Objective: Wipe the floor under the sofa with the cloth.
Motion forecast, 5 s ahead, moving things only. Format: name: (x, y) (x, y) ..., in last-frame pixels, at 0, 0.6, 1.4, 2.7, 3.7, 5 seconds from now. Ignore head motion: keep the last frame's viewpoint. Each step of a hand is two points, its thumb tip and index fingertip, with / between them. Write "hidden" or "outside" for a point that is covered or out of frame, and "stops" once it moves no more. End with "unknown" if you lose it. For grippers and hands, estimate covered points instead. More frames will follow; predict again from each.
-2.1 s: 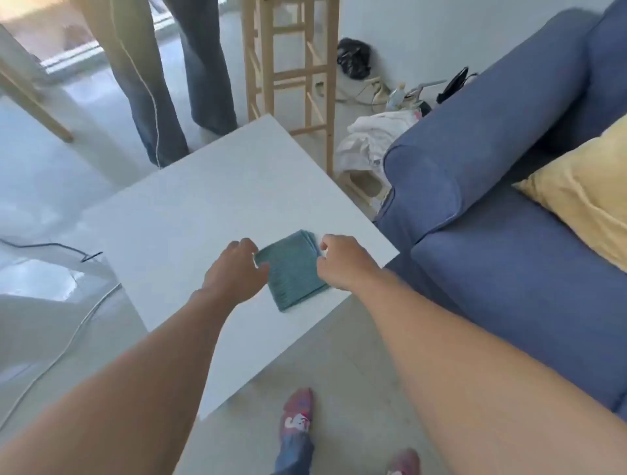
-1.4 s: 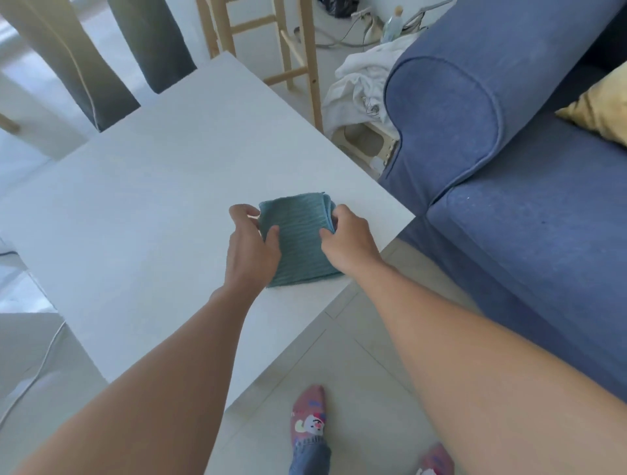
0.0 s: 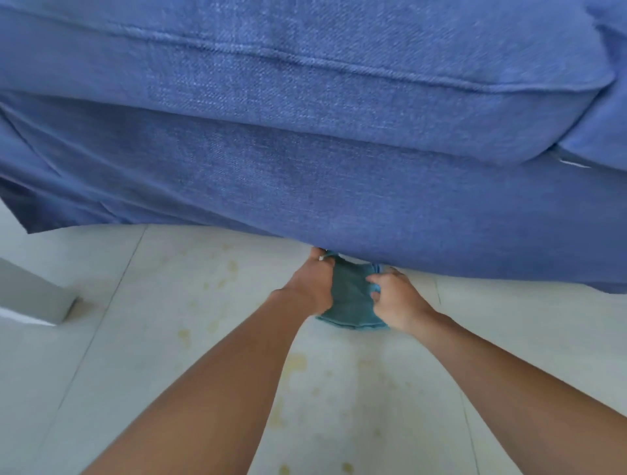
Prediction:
teal folded cloth: (352, 293) (374, 305) (395, 321) (340, 419) outside (152, 409)
left hand: (323, 295)/(333, 262) (252, 344)/(298, 278) (244, 346)/(286, 273) (182, 422)/(225, 322) (106, 455)/(178, 337) (69, 435)/(112, 310)
right hand: (375, 296)/(368, 279) (360, 314)/(362, 279) (378, 323)/(382, 294) (317, 452)/(315, 404) outside/(228, 456) (107, 438)/(111, 386)

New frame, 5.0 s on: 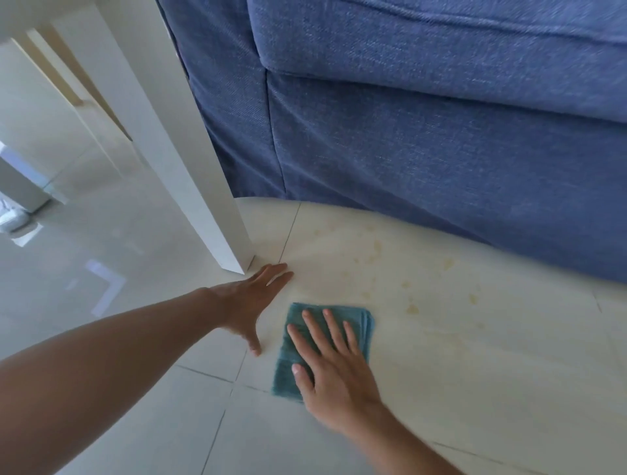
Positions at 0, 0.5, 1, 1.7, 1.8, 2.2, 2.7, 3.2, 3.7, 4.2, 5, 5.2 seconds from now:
teal folded cloth: (322, 353) (318, 290) (330, 239) (402, 346) (465, 370) (455, 280) (486, 319) (373, 324) (383, 318) (390, 301) (525, 358) (447, 337)
left hand: (266, 357)/(291, 264) (286, 339)/(295, 247) (284, 336)/(296, 248) (278, 340)/(307, 253) (277, 341)/(312, 256) (281, 341)/(301, 258) (278, 339)/(300, 260) (315, 308)/(335, 267) (368, 268)/(370, 269) (341, 302)/(354, 289) (279, 335)/(299, 271) (291, 336)/(313, 278)
right hand: (295, 366)/(292, 326) (294, 300)/(291, 265) (308, 247)/(307, 219) (375, 365)/(381, 324) (432, 382)/(442, 344) (429, 276)/(442, 253) (458, 316)/(474, 291) (397, 315)/(398, 290) (421, 301)/(424, 300) (417, 289)/(415, 291) (499, 345)/(528, 328) (422, 327)/(447, 301)

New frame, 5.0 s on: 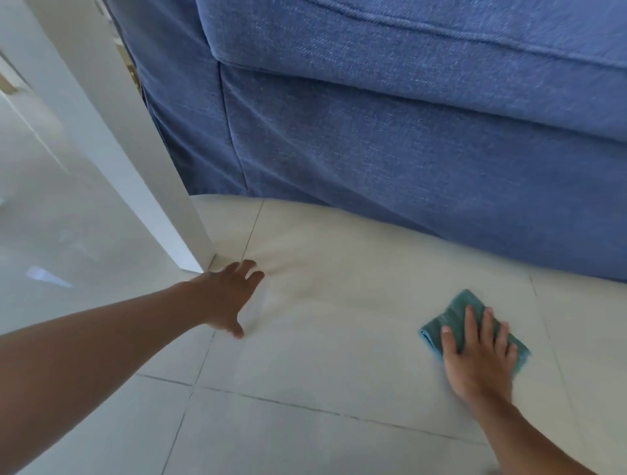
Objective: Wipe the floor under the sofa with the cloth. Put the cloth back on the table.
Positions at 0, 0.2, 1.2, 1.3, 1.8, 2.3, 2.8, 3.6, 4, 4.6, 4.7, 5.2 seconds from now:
teal folded cloth: (474, 341) (405, 326) (362, 261) (363, 258) (333, 317) (320, 284) (256, 351) (262, 309) (245, 323) (241, 338) (242, 334) (259, 294)
left hand: (243, 334)/(262, 269) (254, 335)/(277, 275) (330, 251)/(332, 250) (331, 266)/(333, 266) (249, 358)/(275, 270) (223, 357)/(249, 268) (195, 358)/(211, 290) (244, 277)/(237, 279) (227, 290)/(236, 267) (219, 340)/(230, 291) (227, 325)/(220, 280) (261, 291)/(289, 279)
right hand: (452, 330)/(477, 313) (383, 318)/(406, 291) (390, 269)/(402, 257) (398, 281)/(396, 271) (307, 331)/(313, 295) (297, 291)/(307, 260) (234, 383)/(228, 340) (301, 285)/(308, 278) (281, 316)/(286, 304) (262, 341)/(273, 306) (263, 321)/(281, 292) (280, 298)/(295, 280)

